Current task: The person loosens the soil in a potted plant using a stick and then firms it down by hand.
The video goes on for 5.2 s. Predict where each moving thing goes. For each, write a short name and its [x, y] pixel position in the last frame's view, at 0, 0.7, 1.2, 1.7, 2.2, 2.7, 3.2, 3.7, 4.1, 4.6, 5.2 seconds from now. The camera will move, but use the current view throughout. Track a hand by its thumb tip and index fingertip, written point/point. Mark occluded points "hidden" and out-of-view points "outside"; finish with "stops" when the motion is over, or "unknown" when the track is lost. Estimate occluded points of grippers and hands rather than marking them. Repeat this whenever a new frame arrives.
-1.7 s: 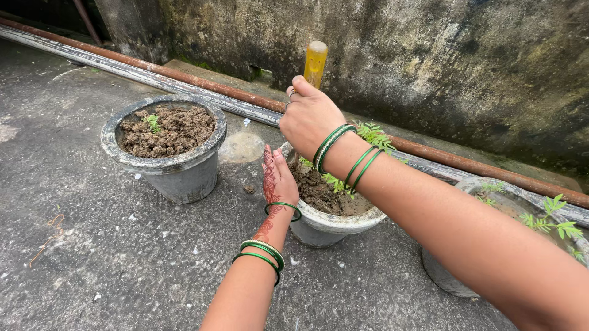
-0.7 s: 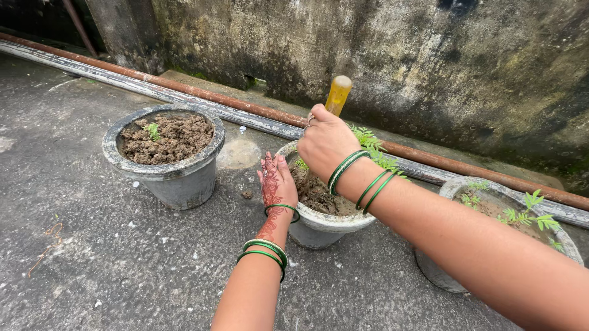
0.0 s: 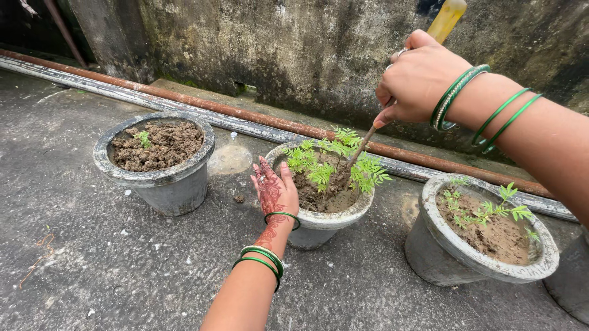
yellow-handled screwdriver: [391, 109] [385, 134] [398, 181] [405, 133] [371, 137] [379, 141] [403, 125] [390, 139] [399, 190] [387, 200] [388, 202]
left hand: [284, 165]/[260, 158] [307, 170]/[281, 158] [305, 169]/[284, 158] [305, 170]/[285, 157] [308, 170]/[287, 159] [309, 172]/[287, 159] [309, 174]/[289, 161] [307, 172]/[288, 159] [306, 173]/[285, 159] [307, 173]/[285, 158] [310, 177]/[288, 160]
right hand: [381, 127]/[397, 109] [374, 161]/[387, 141] [392, 186]/[409, 188] [395, 149]/[424, 136] [361, 145]/[374, 149] [375, 153]/[385, 149] [392, 140]/[415, 132] [374, 150]/[393, 146] [379, 186]/[400, 195] [382, 198]/[401, 217] [385, 205]/[395, 201]

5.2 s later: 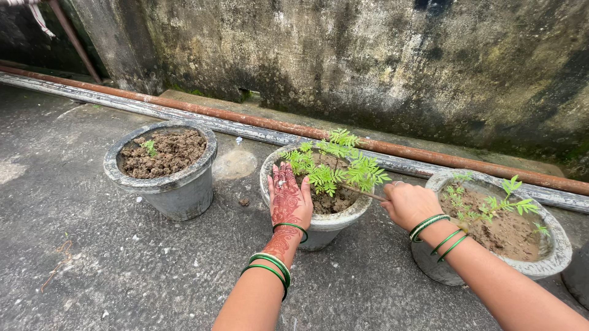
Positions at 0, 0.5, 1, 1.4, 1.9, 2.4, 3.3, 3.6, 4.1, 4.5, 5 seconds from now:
yellow-handled screwdriver: [387, 200] [393, 185] [396, 193] [408, 177] [382, 169] [361, 166] [358, 147] [334, 144] [369, 124] [450, 94] [422, 143]
left hand: [307, 178]/[285, 163] [306, 179]/[285, 163] [306, 179]/[284, 163] [305, 179]/[284, 164] [302, 178]/[275, 165] [301, 178]/[274, 165] [301, 179]/[270, 167] [302, 180]/[272, 166] [304, 181]/[276, 168] [319, 186]/[302, 157] [325, 177]/[286, 152]
right hand: [383, 204]/[394, 199] [386, 183]/[392, 179] [386, 192]/[389, 191] [394, 174]/[403, 175] [371, 170]/[377, 170] [345, 169]/[353, 169] [350, 150]/[354, 153] [326, 150]/[332, 153] [362, 132]/[372, 128] [434, 101]/[435, 99] [416, 145]/[419, 148]

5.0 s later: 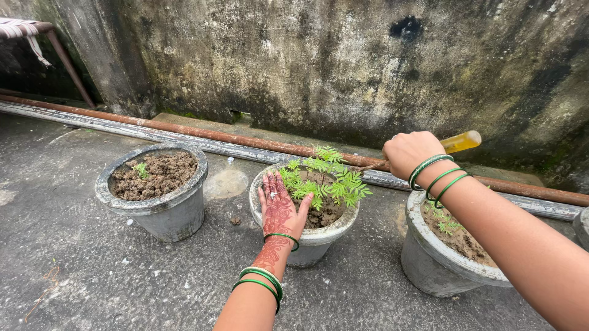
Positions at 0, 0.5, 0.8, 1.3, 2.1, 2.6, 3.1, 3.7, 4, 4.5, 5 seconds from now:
yellow-handled screwdriver: [400, 159] [384, 165] [386, 181] [387, 206] [374, 165] [393, 168] [386, 157] [404, 201] [423, 177] [382, 161] [394, 167]
right hand: [396, 161]/[399, 163] [379, 167]/[382, 168] [380, 183]/[385, 184] [375, 202]/[377, 204] [365, 168]/[369, 169] [383, 174]/[386, 173] [380, 159]/[383, 157] [389, 201]/[394, 200] [405, 181]/[414, 181] [377, 167]/[382, 164] [380, 176]/[385, 170]

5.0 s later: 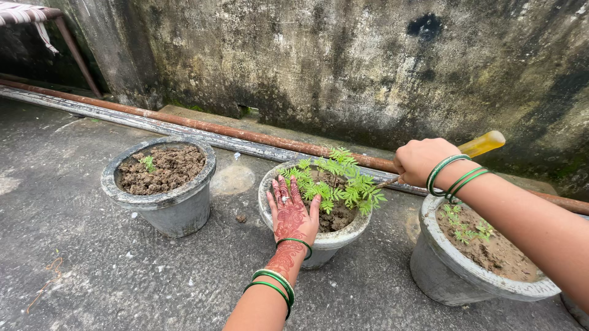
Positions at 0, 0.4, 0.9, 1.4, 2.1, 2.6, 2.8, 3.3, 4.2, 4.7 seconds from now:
yellow-handled screwdriver: [414, 172] [463, 133] [419, 181] [394, 191] [395, 174] [375, 198] [390, 215] [394, 198] [366, 199] [346, 203]
left hand: [318, 196]/[289, 175] [318, 196]/[290, 175] [313, 199]/[284, 181] [314, 197]/[285, 178] [301, 197]/[269, 184] [298, 204]/[268, 186] [302, 206]/[272, 184] [302, 206]/[269, 187] [298, 213]/[271, 188] [296, 214]/[270, 188]
right hand: [399, 181]/[405, 175] [440, 146]/[454, 139] [405, 191]/[411, 185] [382, 192]/[384, 193] [375, 197]/[380, 186] [355, 214]/[361, 204] [372, 224]/[381, 220] [377, 204]/[387, 201] [355, 209]/[363, 193] [334, 202]/[336, 200]

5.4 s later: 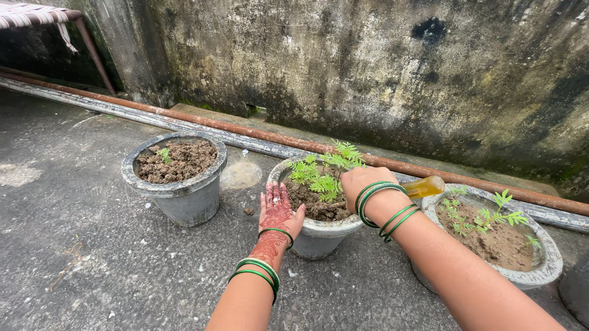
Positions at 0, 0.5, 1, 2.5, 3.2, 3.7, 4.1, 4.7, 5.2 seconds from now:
yellow-handled screwdriver: [368, 197] [388, 197] [384, 213] [374, 215] [365, 215] [376, 187] [361, 213] [365, 208] [384, 186]
left hand: [303, 205]/[280, 182] [297, 202]/[280, 181] [297, 197]/[279, 183] [293, 185]/[275, 180] [293, 184]/[275, 179] [293, 184]/[276, 180] [287, 179]/[274, 179] [289, 180]/[275, 179] [297, 181]/[277, 179]
right hand: [352, 200]/[356, 192] [372, 205]/[380, 198] [369, 214]/[368, 211] [364, 215]/[368, 215] [355, 214]/[364, 221] [367, 191]/[373, 187] [351, 215]/[348, 208] [355, 204]/[349, 199] [376, 187]/[376, 179]

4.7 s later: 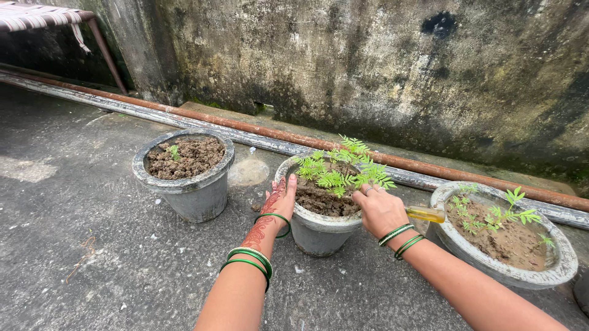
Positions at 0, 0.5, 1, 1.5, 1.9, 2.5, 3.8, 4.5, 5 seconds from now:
yellow-handled screwdriver: [373, 206] [392, 184] [411, 179] [417, 171] [385, 165] [354, 136] [403, 136] [393, 142] [402, 129]
left hand: [295, 177]/[281, 177] [304, 179]/[284, 176] [315, 178]/[292, 174] [313, 177]/[290, 172] [302, 172]/[283, 169] [308, 175]/[283, 163] [308, 167]/[288, 159] stops
right hand: [363, 202]/[356, 197] [384, 185]/[384, 177] [402, 179]/[399, 169] [402, 171]/[386, 167] [367, 167]/[369, 169] [344, 143]/[346, 145] [389, 144]/[383, 141] [375, 154]/[374, 151] [384, 137]/[380, 137]

